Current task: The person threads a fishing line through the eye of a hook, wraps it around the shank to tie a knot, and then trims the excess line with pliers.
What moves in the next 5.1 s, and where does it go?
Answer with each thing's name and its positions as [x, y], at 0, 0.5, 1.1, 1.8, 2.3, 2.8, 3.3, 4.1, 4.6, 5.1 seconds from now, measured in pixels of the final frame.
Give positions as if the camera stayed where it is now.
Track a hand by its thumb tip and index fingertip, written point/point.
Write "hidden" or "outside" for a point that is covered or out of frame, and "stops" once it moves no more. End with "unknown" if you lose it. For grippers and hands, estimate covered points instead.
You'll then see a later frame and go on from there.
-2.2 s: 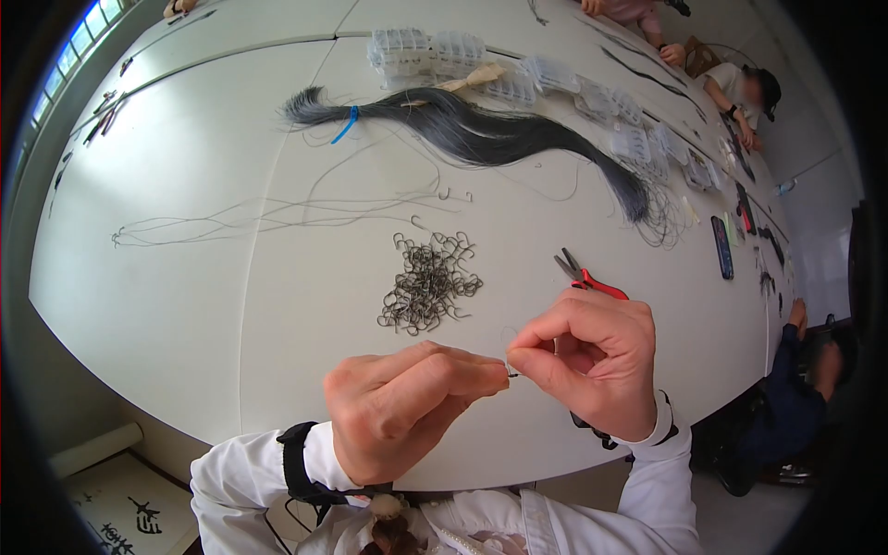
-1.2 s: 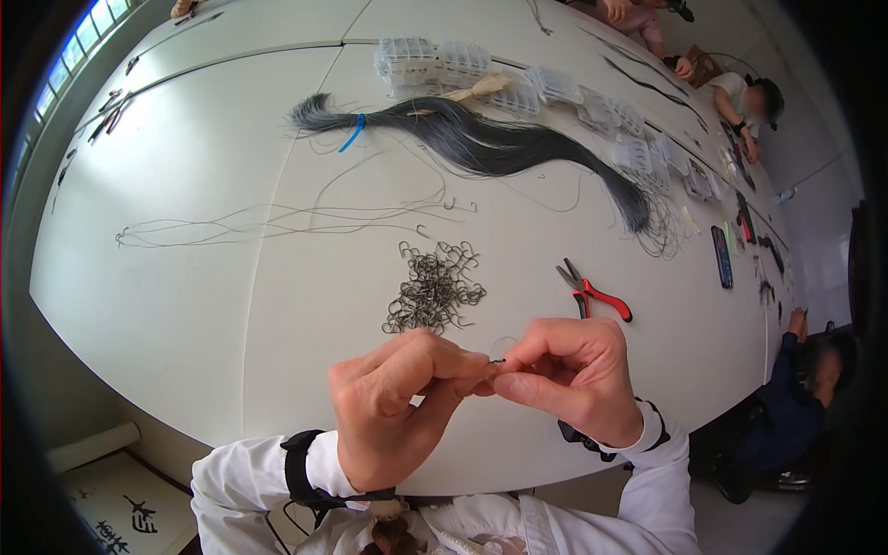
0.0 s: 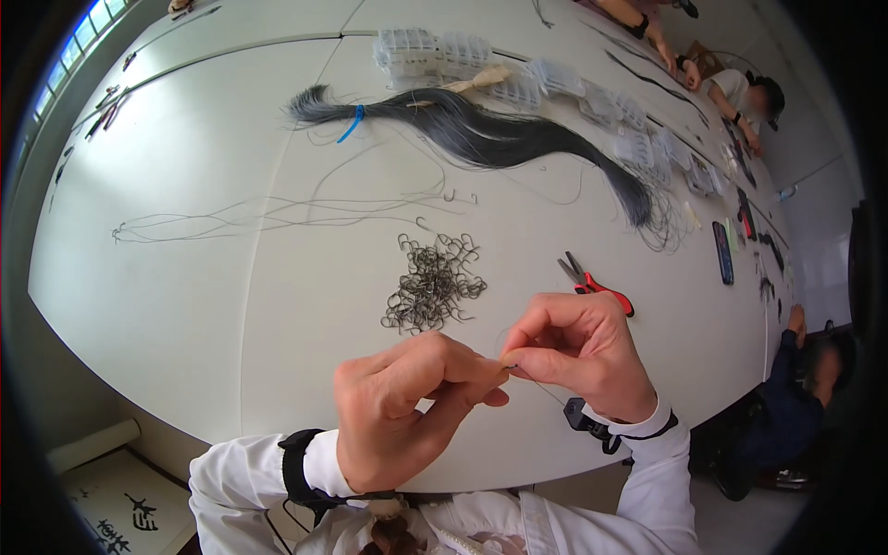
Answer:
small dark fishing hook: [506, 366] [492, 353] [496, 364] [511, 362] [506, 363] [489, 350] [495, 358] [506, 370] [494, 359] [477, 333]
thin strand of fishing line: [509, 362] [502, 355] [507, 361] [514, 346] [508, 358] [496, 346] [505, 361] [509, 352] [504, 360] [479, 361]
left hand: [484, 376]/[480, 381] [471, 363]/[462, 373] [469, 372]/[471, 374] [482, 371]/[486, 367] [479, 370]/[477, 365] [467, 362]/[459, 361] [469, 368]/[467, 372] [476, 377]/[477, 381] [468, 366]/[466, 371] [456, 347]/[451, 343]
right hand: [509, 360]/[509, 355] [503, 363]/[502, 354] [541, 372]/[525, 355] [523, 349]/[525, 341] [510, 350]/[509, 346] [493, 367]/[493, 365] [536, 373]/[523, 361] [515, 354]/[522, 340] [501, 361]/[494, 357] [489, 398]/[487, 387]

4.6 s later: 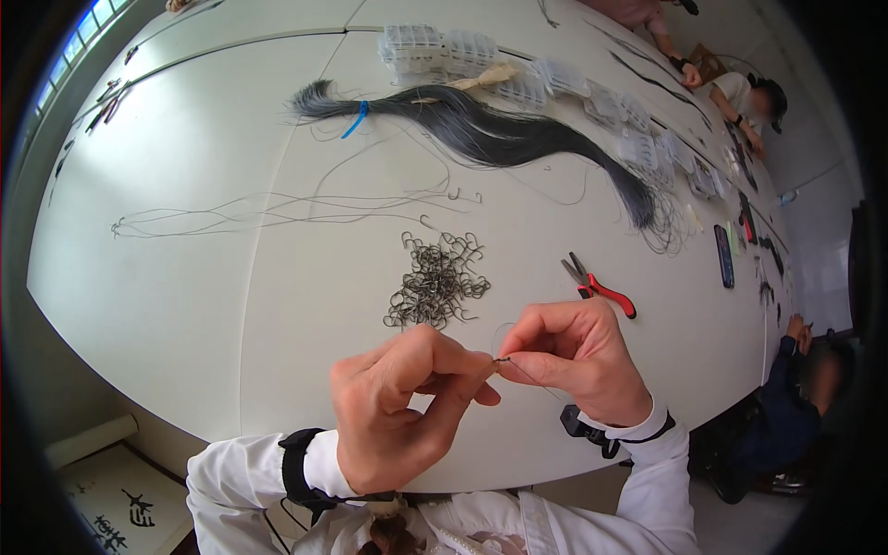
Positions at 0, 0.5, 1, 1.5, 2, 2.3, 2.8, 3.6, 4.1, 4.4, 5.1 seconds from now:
small dark fishing hook: [499, 361] [482, 335] [467, 318] [505, 377] [512, 378] [514, 371] [508, 373] [512, 375] [517, 382] [519, 381] [483, 329]
thin strand of fishing line: [509, 362] [484, 363] [443, 405] [526, 388] [515, 385] [516, 381] [513, 378] [517, 383] [520, 372] [519, 372] [507, 328]
left hand: [472, 368]/[471, 373] [461, 348]/[456, 345] [457, 322]/[437, 321] [475, 373]/[481, 379] [491, 378]/[492, 374] [499, 378]/[497, 360] [486, 381]/[484, 372] [487, 379]/[482, 372] [495, 387]/[491, 385] [500, 390]/[491, 385] [471, 341]/[464, 335]
right hand: [506, 363]/[499, 359] [493, 400]/[492, 390] [482, 473]/[466, 465] [526, 408]/[526, 356] [526, 379]/[529, 371] [534, 366]/[543, 364] [543, 367]/[548, 356] [526, 373]/[538, 365] [530, 385]/[531, 376] [531, 378]/[534, 374] [471, 408]/[465, 356]

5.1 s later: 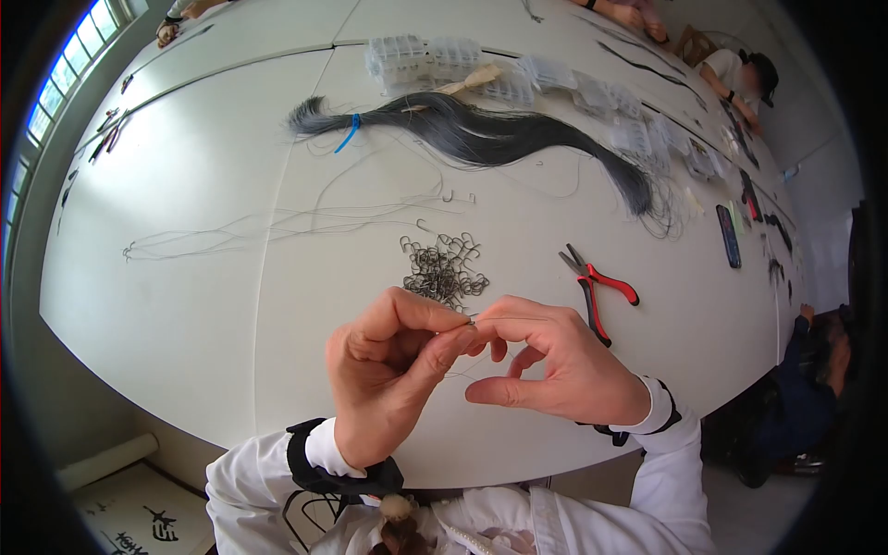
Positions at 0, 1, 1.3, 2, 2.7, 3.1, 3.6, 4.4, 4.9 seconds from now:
small dark fishing hook: [472, 322] [399, 247] [396, 248] [446, 296] [478, 333] [482, 342] [469, 322] [469, 324] [473, 329]
thin strand of fishing line: [497, 321] [377, 379] [372, 412] [488, 297] [506, 335] [510, 344] [501, 327] stops
red and black pliers: [590, 276] [590, 276] [590, 276] [590, 276] [581, 286] [584, 286] [578, 346] [578, 355] [586, 349]
left hand: [461, 334]/[454, 328] [386, 244]/[386, 254] [384, 242]/[385, 254] [436, 304]/[419, 299] [462, 337]/[458, 337] [458, 346]/[457, 346] [453, 331]/[451, 324] [452, 330]/[451, 324] [459, 335]/[454, 331]
right hand: [468, 400]/[461, 351] outside outside/[365, 544] [593, 331]/[612, 269] [604, 302]/[621, 276] [573, 351]/[614, 287] [613, 392]/[564, 359] [612, 388]/[579, 370] [614, 374]/[593, 366]

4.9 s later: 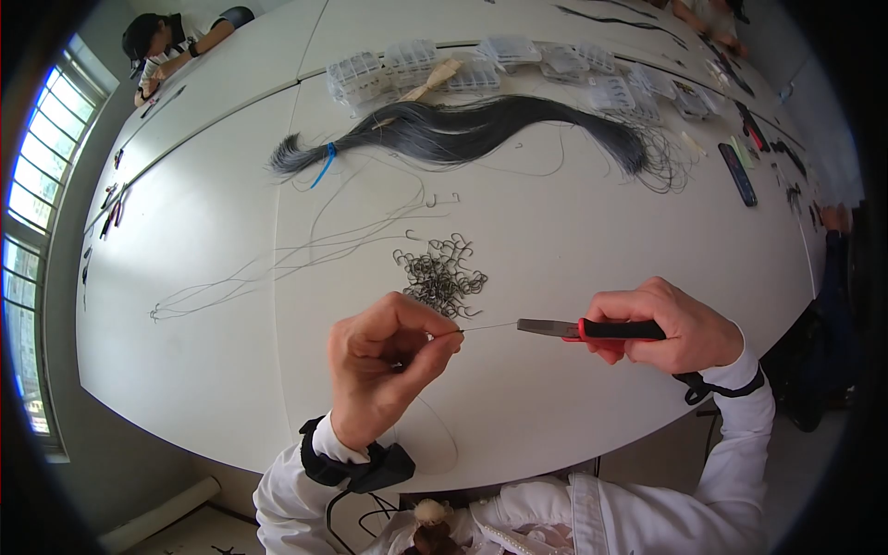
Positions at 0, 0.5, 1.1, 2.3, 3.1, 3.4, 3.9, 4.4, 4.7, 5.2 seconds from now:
small dark fishing hook: [459, 330] [435, 309] [420, 307] [472, 364] [465, 341] [465, 343] [468, 341] [459, 343] [462, 352] [465, 353]
thin strand of fishing line: [491, 326] [552, 237] [600, 231] [522, 302] [518, 310] [482, 337] [502, 317] [489, 328] [487, 345] [484, 354]
red and black pliers: [584, 330] [708, 204] [781, 188] [540, 215] stops
left hand: [448, 338]/[439, 336] [425, 321]/[415, 321] [415, 313]/[402, 321] [463, 376]/[447, 338] [448, 351]/[441, 351] [453, 350]/[446, 350] [452, 348]/[451, 347] [436, 344]/[436, 350] [443, 353]/[437, 363] [444, 354]/[442, 361]
right hand: [622, 350]/[598, 346] [725, 265]/[697, 236] [779, 209]/[771, 192] [562, 245]/[554, 202] [523, 314]/[512, 274] [485, 344]/[483, 332] [487, 338]/[484, 327] [479, 348]/[477, 331] [486, 352]/[481, 339] [494, 350]/[486, 346]

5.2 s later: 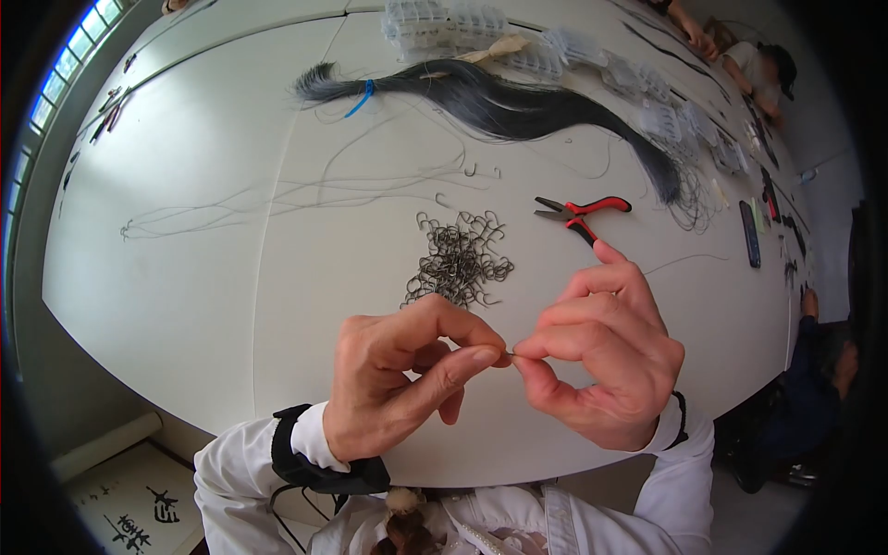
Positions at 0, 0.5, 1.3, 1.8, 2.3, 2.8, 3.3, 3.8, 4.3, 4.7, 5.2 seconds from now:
thin strand of fishing line: [530, 357] [535, 352] [537, 350] [536, 360] [534, 360] [534, 357] [533, 345] [529, 337] [528, 359] stops
left hand: [486, 349]/[477, 356] [482, 364]/[480, 362] [474, 367]/[476, 362] [475, 373]/[480, 365] [474, 371]/[477, 366] [474, 371]/[473, 365] [473, 363]/[471, 355] [472, 360]/[467, 358] [473, 370]/[469, 366] stops
right hand: [532, 353]/[539, 349] [521, 363]/[530, 350] [526, 358]/[530, 342] [530, 357]/[527, 358] [531, 362]/[537, 353] [527, 359]/[530, 340] [524, 358]/[529, 353] [523, 363]/[529, 339] stops

